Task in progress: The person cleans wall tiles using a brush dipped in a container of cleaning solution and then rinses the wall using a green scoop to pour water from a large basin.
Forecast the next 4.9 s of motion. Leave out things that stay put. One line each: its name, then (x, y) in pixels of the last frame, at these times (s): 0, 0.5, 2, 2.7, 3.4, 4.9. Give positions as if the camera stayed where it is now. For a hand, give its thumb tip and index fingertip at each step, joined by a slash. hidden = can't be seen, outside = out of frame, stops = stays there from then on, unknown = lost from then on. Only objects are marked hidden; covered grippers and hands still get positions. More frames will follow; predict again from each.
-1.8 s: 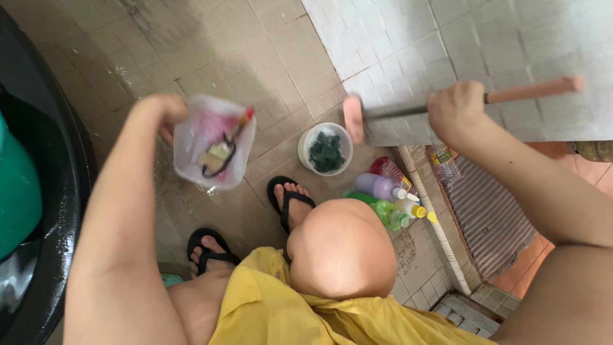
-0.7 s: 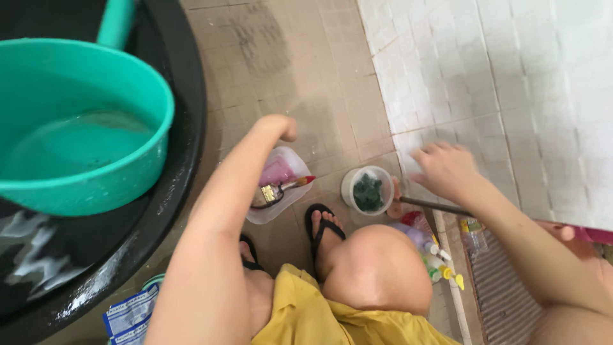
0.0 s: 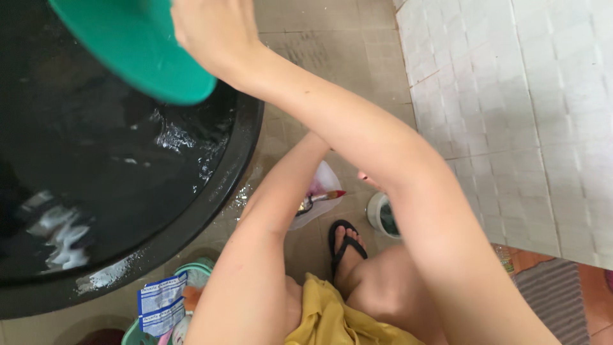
green plastic water scoop: (139, 43) (143, 53) (380, 76) (348, 37) (356, 23) hidden
left hand: (345, 140)/(345, 138) (343, 133)/(341, 130) (343, 68)/(340, 50) (340, 16)/outside (307, 44)/(312, 45) (303, 131)/(301, 124)
right hand: (184, 14)/(179, 2) (182, 26)/(189, 24) (423, 82)/(424, 81) (394, 62)/(407, 48) (393, 59)/(397, 71) unknown

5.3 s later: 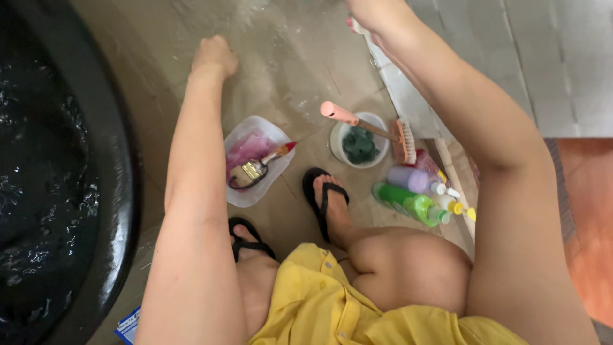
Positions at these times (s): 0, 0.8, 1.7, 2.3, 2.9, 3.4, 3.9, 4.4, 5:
translucent rectangular plastic container: (256, 161) (256, 161) (243, 158) (289, 90) (285, 90) (292, 91) outside outside outside
red-tipped paintbrush with black cord: (262, 163) (262, 163) (262, 163) (296, 83) (295, 87) (305, 91) outside outside outside
green plastic water scoop: (357, 25) outside outside stops
long-handled pink scrub brush: (374, 129) (374, 129) (393, 129) (479, 151) (413, 179) stops
left hand: (231, 54)/(224, 51) (267, 65)/(257, 69) (239, 115)/(243, 113) (262, 62)/(259, 61) (265, 88)/(255, 49) (275, 70)/(264, 54) outside outside outside
right hand: outside/(359, 4) (361, 67)/outside (393, 125)/(395, 119) (541, 159)/(566, 128) (361, 115)/(353, 89) (326, 76)/(326, 76) outside outside outside

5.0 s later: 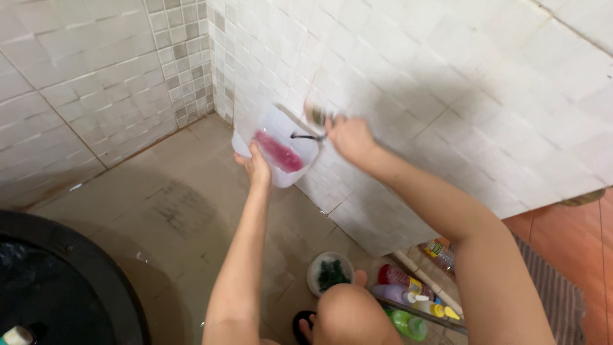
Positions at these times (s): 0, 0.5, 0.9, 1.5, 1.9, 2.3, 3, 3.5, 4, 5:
translucent rectangular plastic container: (276, 147) (254, 166) (250, 181) (245, 188) (242, 188) (244, 189) (255, 192) (250, 197) (274, 204) (280, 210)
red-tipped paintbrush with black cord: (324, 119) (302, 150) (298, 163) (279, 150) (278, 164) (274, 162) (319, 191) (319, 201) (336, 208) (290, 203)
left hand: (253, 144)/(234, 153) (234, 160)/(216, 168) (230, 170)/(215, 178) (223, 178)/(211, 186) (220, 180)/(208, 189) (220, 180)/(209, 189) (231, 180)/(223, 184) (227, 184)/(220, 189) (253, 185)/(243, 190) (265, 186)/(252, 188)
right hand: (337, 132)/(331, 120) (307, 155)/(305, 145) (301, 166)/(302, 163) (282, 157)/(284, 159) (281, 167)/(283, 169) (281, 168)/(280, 164) (326, 193)/(321, 181) (324, 204)/(323, 196) (339, 212)/(336, 202) (300, 204)/(299, 203)

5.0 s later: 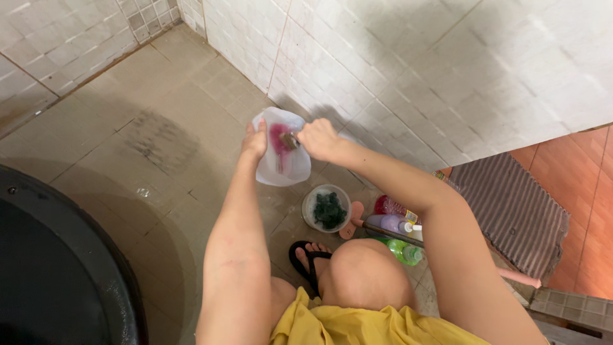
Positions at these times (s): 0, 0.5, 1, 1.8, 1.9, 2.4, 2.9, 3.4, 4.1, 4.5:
translucent rectangular plastic container: (281, 148) (273, 150) (271, 152) (257, 154) (258, 151) (257, 139) (256, 135) (249, 135) (257, 135) (270, 133)
red-tipped paintbrush with black cord: (294, 140) (344, 134) (344, 150) (283, 88) (259, 43) (230, 20) outside outside outside (315, 71)
left hand: (261, 120)/(246, 124) (255, 127)/(237, 129) (251, 128)/(233, 132) (237, 131)/(219, 136) (235, 131)/(218, 137) (232, 125)/(215, 132) (230, 122)/(215, 131) (225, 122)/(213, 133) (229, 119)/(215, 130) (242, 114)/(226, 125)
right hand: (305, 140)/(303, 139) (353, 138)/(350, 131) (345, 151)/(347, 146) (289, 95)/(291, 95) (270, 56)/(270, 49) (244, 42)/(239, 27) (214, 3)/outside (209, 21)/(209, 18) outside (331, 81)/(321, 64)

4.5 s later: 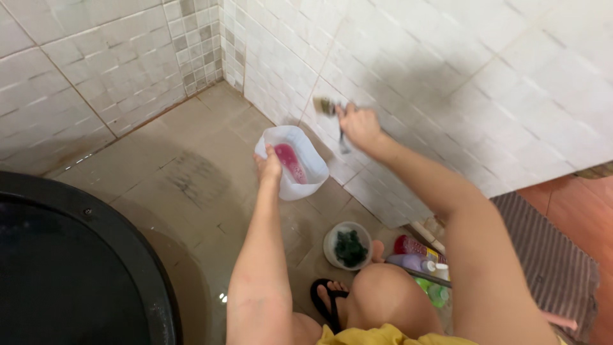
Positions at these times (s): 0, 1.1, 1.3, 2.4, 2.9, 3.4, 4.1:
translucent rectangular plastic container: (292, 162) (303, 150) (305, 152) (298, 162) (292, 159) (290, 167) (316, 183)
red-tipped paintbrush with black cord: (332, 109) (345, 80) (344, 38) (312, 69) (280, 40) (378, 66) (390, 150)
left hand: (269, 145)/(254, 155) (277, 138)/(262, 145) (279, 139)/(263, 147) (272, 145)/(256, 155) (267, 145)/(253, 156) (268, 153)/(258, 160) (301, 161)/(295, 164)
right hand: (346, 117)/(338, 104) (360, 84)/(356, 78) (361, 61)/(353, 45) (323, 72)/(317, 58) (293, 55)/(289, 38) (400, 91)/(389, 74) (406, 169)/(400, 154)

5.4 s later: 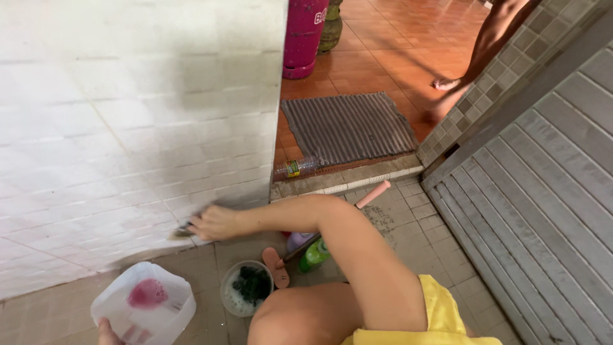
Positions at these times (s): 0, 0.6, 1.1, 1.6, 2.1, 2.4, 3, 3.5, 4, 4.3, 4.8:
translucent rectangular plastic container: (145, 305) (135, 295) (152, 270) (161, 271) (146, 287) (146, 284) (142, 285) (142, 283) (137, 283) (136, 286) (113, 306)
red-tipped paintbrush with black cord: (188, 230) (160, 226) (141, 169) (99, 171) (99, 210) (82, 206) (130, 282) (134, 271) (135, 270) (106, 265) (119, 291)
left hand: (99, 314)/(113, 308) (93, 303)/(112, 300) (104, 281)/(123, 277) (111, 282)/(118, 286) (91, 305)/(105, 307) (93, 306)/(106, 307) (89, 303)/(99, 307) (87, 301)/(95, 306) (82, 305)/(90, 307) (82, 310)/(90, 316) (58, 335)/(63, 344)
right hand: (201, 233)/(195, 226) (180, 222)/(164, 216) (189, 174)/(158, 168) (150, 169)/(113, 166) (129, 199)/(101, 201) (130, 201)/(96, 201) (150, 267)/(140, 271) (154, 257)/(140, 258) (148, 258)/(144, 256) (126, 251)/(117, 248) (125, 276)/(117, 277)

